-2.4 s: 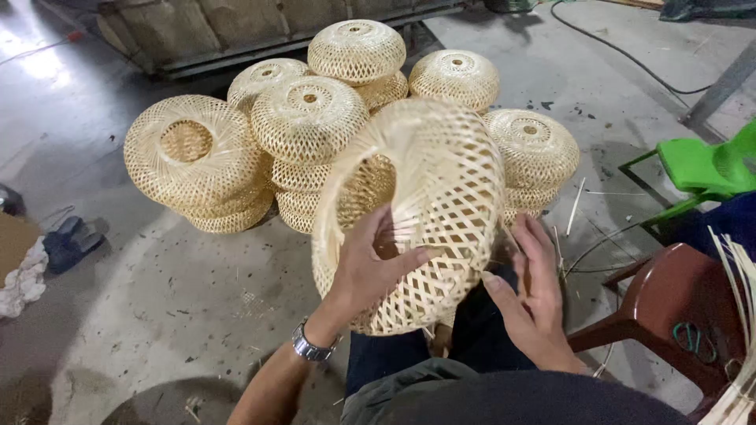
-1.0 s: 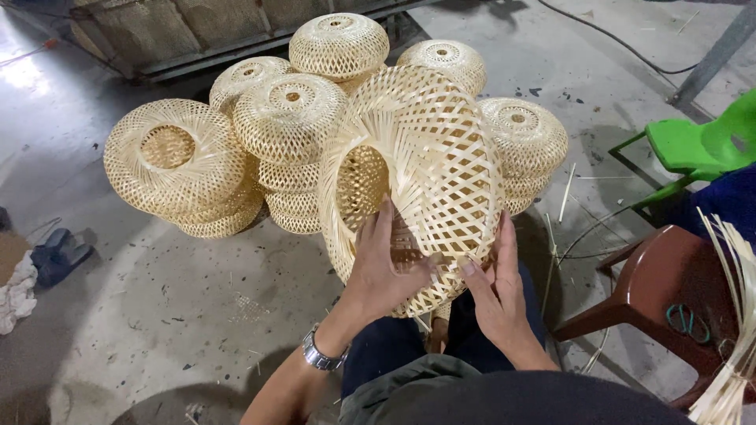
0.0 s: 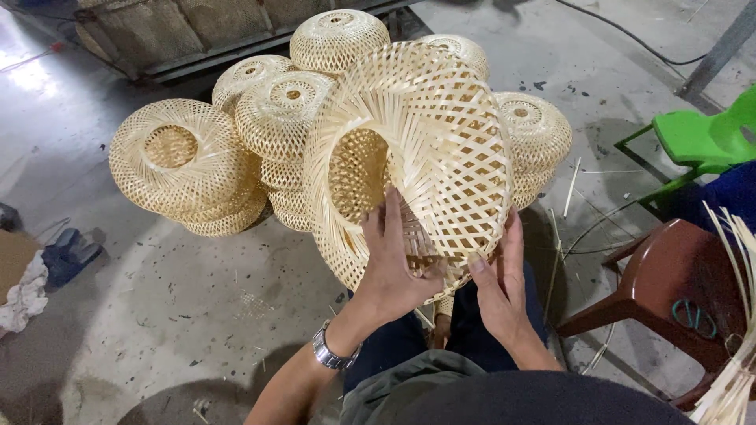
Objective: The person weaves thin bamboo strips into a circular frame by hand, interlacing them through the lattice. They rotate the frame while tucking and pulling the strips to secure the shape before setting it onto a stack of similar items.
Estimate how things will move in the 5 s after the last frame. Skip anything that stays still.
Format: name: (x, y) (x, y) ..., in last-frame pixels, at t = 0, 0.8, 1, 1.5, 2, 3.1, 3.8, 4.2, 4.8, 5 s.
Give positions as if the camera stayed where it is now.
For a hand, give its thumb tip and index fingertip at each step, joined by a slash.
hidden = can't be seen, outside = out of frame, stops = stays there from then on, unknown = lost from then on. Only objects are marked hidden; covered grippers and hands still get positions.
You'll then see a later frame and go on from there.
woven bamboo lampshade frame: (408, 175) (398, 170) (393, 163) (393, 162) (393, 159) (392, 148) (400, 135) stops
left hand: (440, 274)/(387, 194) (433, 268)/(383, 189) (440, 267)/(383, 188) (440, 269)/(380, 189) (438, 269)/(379, 191) (431, 268)/(371, 189) (434, 266)/(360, 186) stops
right hand: (475, 254)/(507, 205) (475, 249)/(505, 204) (478, 247)/(508, 206) (479, 251)/(509, 211) (480, 253)/(510, 210) (476, 257)/(512, 213) (467, 260)/(514, 215) (463, 263)/(513, 222) (464, 262)/(512, 221) (466, 259)/(515, 214)

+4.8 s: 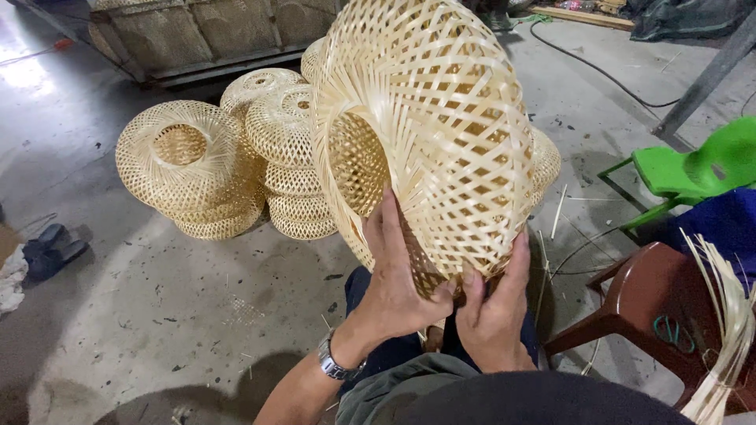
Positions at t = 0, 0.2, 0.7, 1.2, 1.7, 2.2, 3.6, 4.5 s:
woven bamboo lampshade frame: (422, 144) (419, 143) (410, 144) (419, 171) (418, 269) (428, 271) stops
left hand: (451, 283)/(383, 193) (442, 282)/(382, 191) (440, 277)/(379, 189) (427, 277)/(379, 180) (378, 267)/(407, 237) (398, 273)/(396, 233) (405, 233)/(394, 216) (406, 242)/(387, 216)
right hand: (474, 269)/(522, 231) (477, 266)/(524, 225) (468, 266)/(519, 216) (479, 279)/(521, 228) (407, 336)/(416, 247) (385, 302)/(429, 216) (443, 309)/(438, 304) (437, 303)/(437, 305)

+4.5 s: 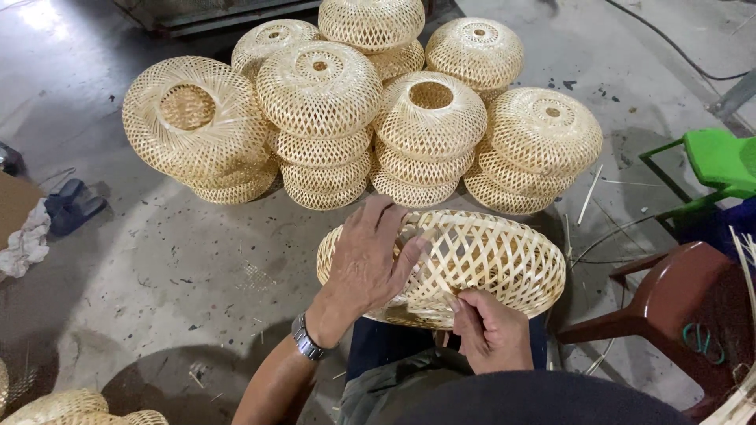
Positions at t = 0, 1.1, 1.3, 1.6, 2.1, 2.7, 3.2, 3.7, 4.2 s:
left hand: (424, 240)/(404, 209) (421, 240)/(404, 217) (420, 239)/(404, 213) (421, 244)/(402, 211) (431, 262)/(402, 217) (420, 251)/(402, 216) (411, 248)/(403, 219) (413, 241)/(405, 221) (409, 243)/(400, 225)
right hand: (452, 304)/(451, 305) (452, 307)/(453, 302) (454, 307)/(451, 300) (448, 309)/(442, 303) (447, 311)/(444, 305) (442, 311)/(442, 306) (448, 313)/(448, 309) (450, 312)/(448, 307) (477, 304)/(495, 279)

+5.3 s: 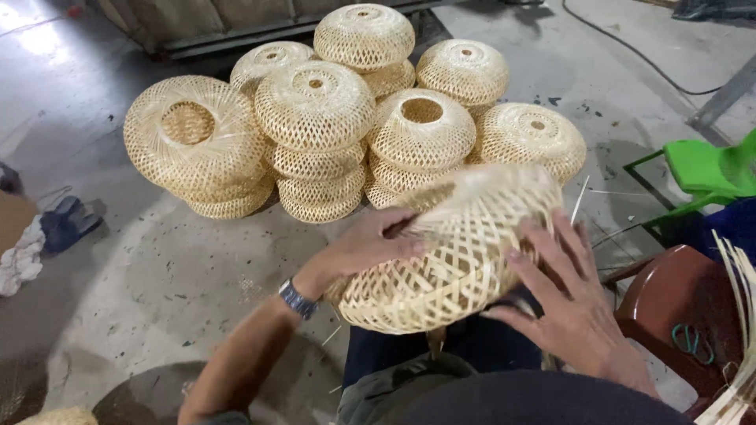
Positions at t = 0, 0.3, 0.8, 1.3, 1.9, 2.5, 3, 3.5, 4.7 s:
woven bamboo lampshade frame: (443, 248) (433, 196) (429, 175) (423, 182) (424, 237) (411, 277) (405, 279) stops
left hand: (421, 253)/(414, 235) (441, 239)/(412, 195) (458, 247)/(414, 188) (448, 254)/(403, 196) (430, 269)/(433, 243) (429, 281)/(440, 253) (429, 286)/(436, 252) (420, 292)/(433, 267) (424, 288)/(433, 255)
right hand: (493, 315)/(509, 249) (505, 294)/(529, 267) (489, 274)/(502, 256) (490, 280)/(509, 270) (483, 302)/(549, 217) (485, 298)/(512, 236) (476, 304)/(484, 283) (485, 293)/(490, 273) (471, 306)/(482, 280)

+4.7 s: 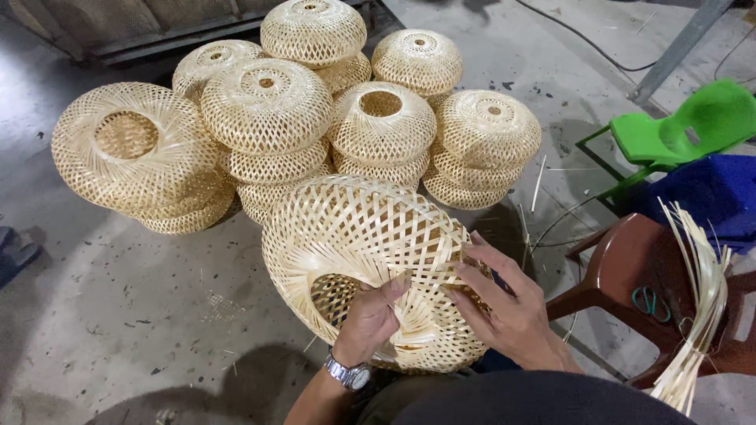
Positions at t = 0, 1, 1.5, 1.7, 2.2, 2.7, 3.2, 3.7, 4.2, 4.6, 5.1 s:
left hand: (400, 281)/(406, 246) (400, 283)/(402, 249) (396, 286)/(406, 254) (396, 285)/(405, 253) (394, 281)/(406, 254) (395, 278)/(414, 261) (404, 285)/(410, 254) stops
right hand: (448, 293)/(457, 267) (438, 301)/(460, 268) (439, 302)/(457, 275) (439, 302)/(459, 275) (437, 304)/(451, 279) (438, 306)/(449, 277) (438, 305)/(447, 278) (440, 302)/(448, 276) (438, 306)/(450, 283) (438, 310)/(442, 285) (452, 289)/(484, 241)

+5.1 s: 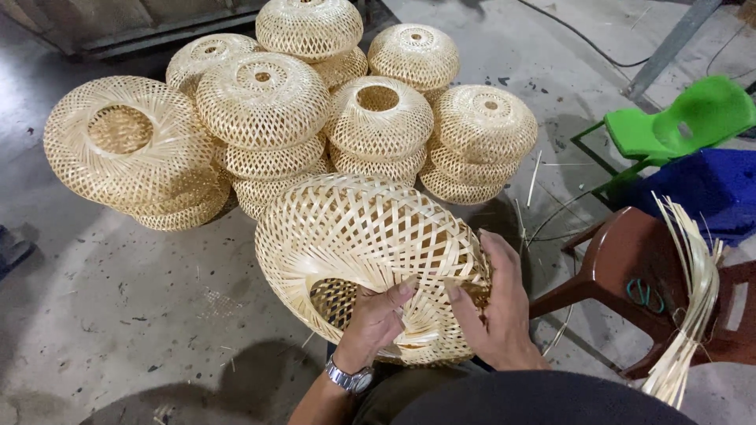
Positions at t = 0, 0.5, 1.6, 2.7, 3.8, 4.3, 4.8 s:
right hand: (452, 285)/(485, 237) (454, 292)/(478, 236) (452, 283)/(466, 236) (449, 291)/(458, 264) stops

